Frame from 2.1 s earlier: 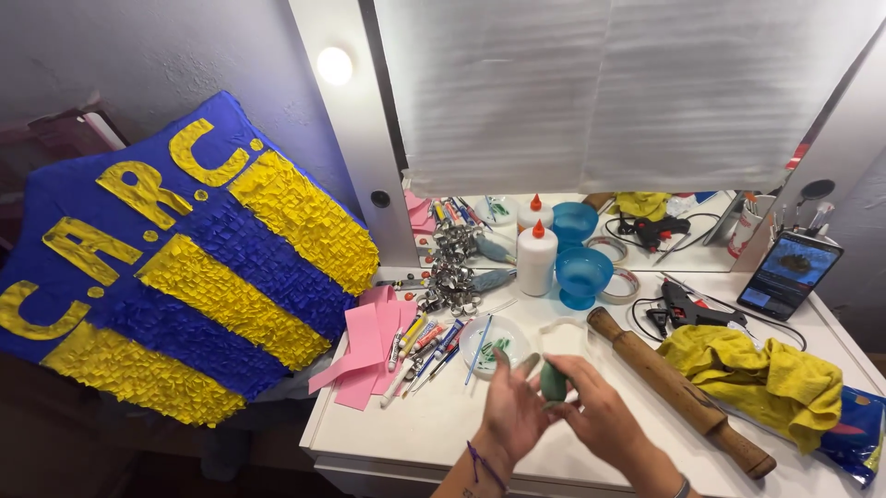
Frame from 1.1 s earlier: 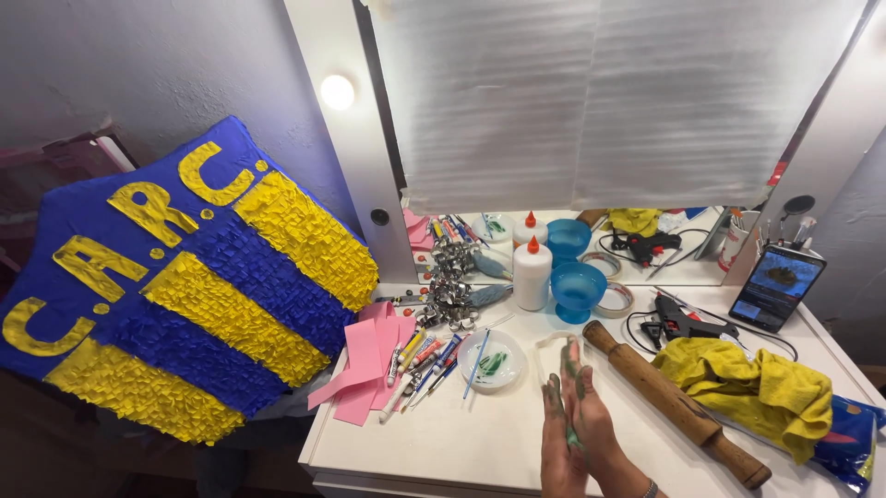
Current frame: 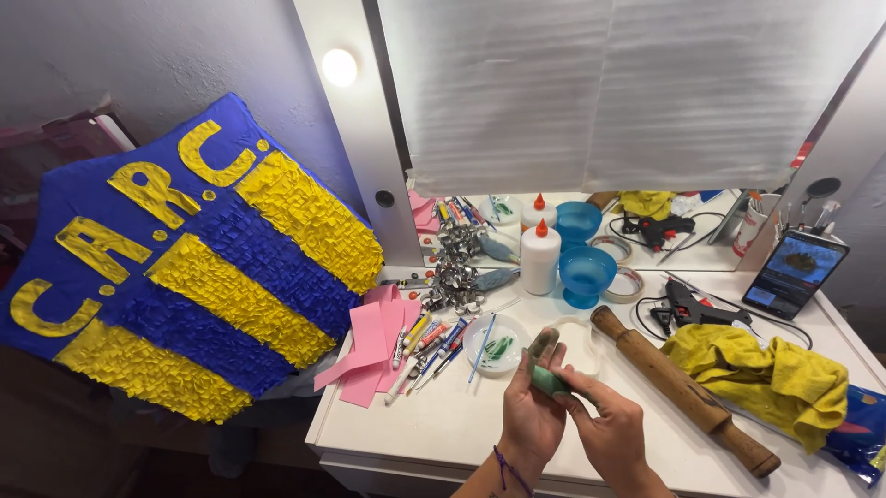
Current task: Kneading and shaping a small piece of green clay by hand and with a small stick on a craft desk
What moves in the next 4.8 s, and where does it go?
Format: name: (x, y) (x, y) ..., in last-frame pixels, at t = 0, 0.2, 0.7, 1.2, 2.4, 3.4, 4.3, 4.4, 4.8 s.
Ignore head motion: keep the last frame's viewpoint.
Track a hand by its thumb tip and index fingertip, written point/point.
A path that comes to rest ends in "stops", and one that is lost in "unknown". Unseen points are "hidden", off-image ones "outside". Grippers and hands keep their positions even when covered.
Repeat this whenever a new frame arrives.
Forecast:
small piece of green clay: (548, 382) (539, 389) (574, 415) hidden (550, 394) (572, 404) (545, 399) (547, 393) (569, 399)
left hand: (521, 351)/(542, 333) (506, 346)/(548, 342) (550, 385)/(593, 377) (559, 383)/(581, 397) (523, 352)/(562, 338) (525, 354)/(608, 374) (530, 351)/(558, 352) (526, 351)/(556, 334) (552, 383)/(559, 342)
right hand: (560, 400)/(561, 369) (556, 403)/(557, 377) (576, 371)/(546, 337) (582, 368)/(553, 354) (609, 352)/(562, 319) (629, 319)/(565, 306) (608, 348)/(549, 323) (573, 377)/(546, 329) (577, 353)/(538, 323)

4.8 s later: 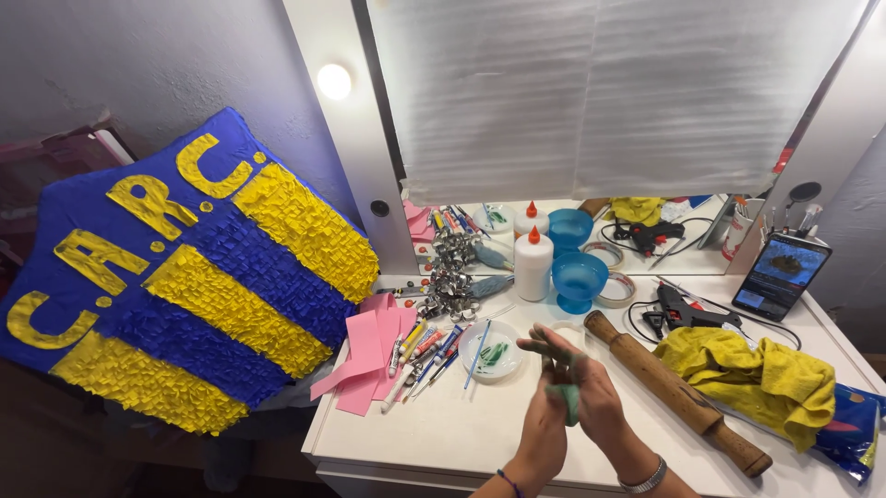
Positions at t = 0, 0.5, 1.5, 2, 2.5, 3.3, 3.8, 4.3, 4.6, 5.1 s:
small piece of green clay: (569, 403) (569, 406) (566, 414) (556, 420) (550, 415) (566, 420) (544, 390) (547, 387) (566, 422) (562, 409)
left hand: (552, 386)/(558, 347) (517, 372)/(585, 353) (518, 365)/(564, 371) (537, 349)/(560, 341) (540, 373)/(552, 374) (539, 367)/(577, 364) (512, 357)/(526, 345) (530, 356)/(542, 351) (547, 377)/(572, 368) (551, 367)/(572, 388)
right hand: (575, 356)/(537, 328) (619, 365)/(546, 322) (575, 345)/(542, 335) (550, 348)/(537, 329) (546, 381)/(530, 335) (620, 349)/(597, 311) (559, 407)/(559, 374) (577, 394)/(552, 358) (571, 386)/(537, 343) (585, 386)/(571, 343)

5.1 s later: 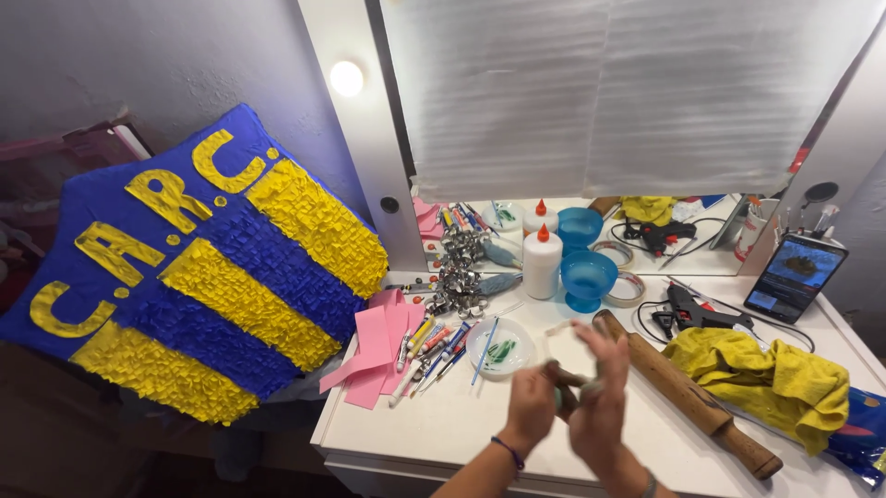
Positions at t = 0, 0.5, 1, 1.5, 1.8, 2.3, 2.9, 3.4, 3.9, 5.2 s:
small piece of green clay: (565, 403) (567, 408) (539, 422) (543, 401) (540, 396) (543, 402) (549, 410) (549, 409) (549, 408) (456, 454)
left hand: (555, 361)/(576, 383) (548, 357)/(550, 335) (499, 368)/(510, 319) (491, 351)/(545, 329) (503, 351)/(546, 333) (525, 381)/(567, 384) (528, 358)/(562, 334) (557, 389)/(598, 394) (551, 362)/(579, 372) (447, 413)/(461, 402)
right hand: (587, 379)/(574, 337) (599, 342)/(573, 304) (570, 357)/(552, 330) (639, 347)/(600, 302) (571, 392)/(561, 345) (556, 409)/(521, 355) (577, 406)/(532, 350) (576, 372)/(551, 356) (606, 346)/(577, 333) (584, 421)/(598, 405)

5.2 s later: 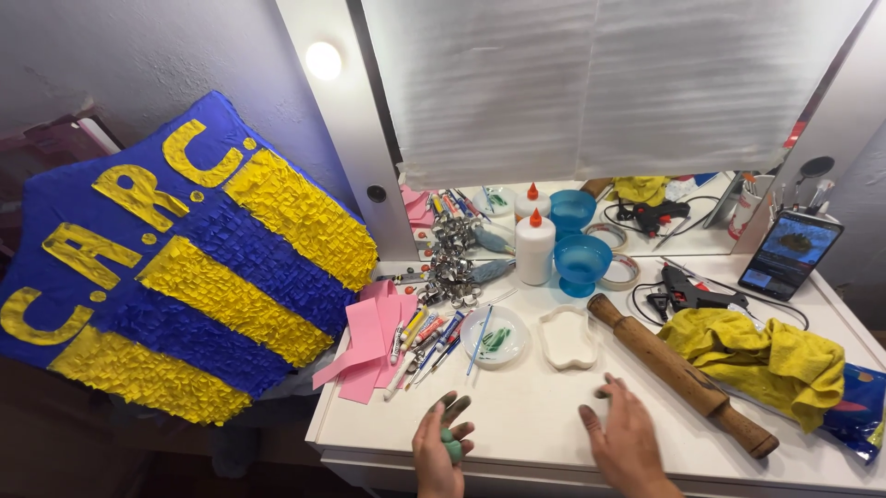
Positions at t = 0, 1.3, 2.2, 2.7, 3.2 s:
small piece of green clay: (451, 445) (423, 435) (472, 420) stops
left hand: (441, 406)/(455, 393) (412, 404)/(418, 394) (471, 390)/(475, 381) stops
right hand: (578, 407)/(592, 390) (542, 434)/(535, 422) (562, 376)/(585, 343) (541, 380)/(558, 332) (561, 373)/(570, 316)

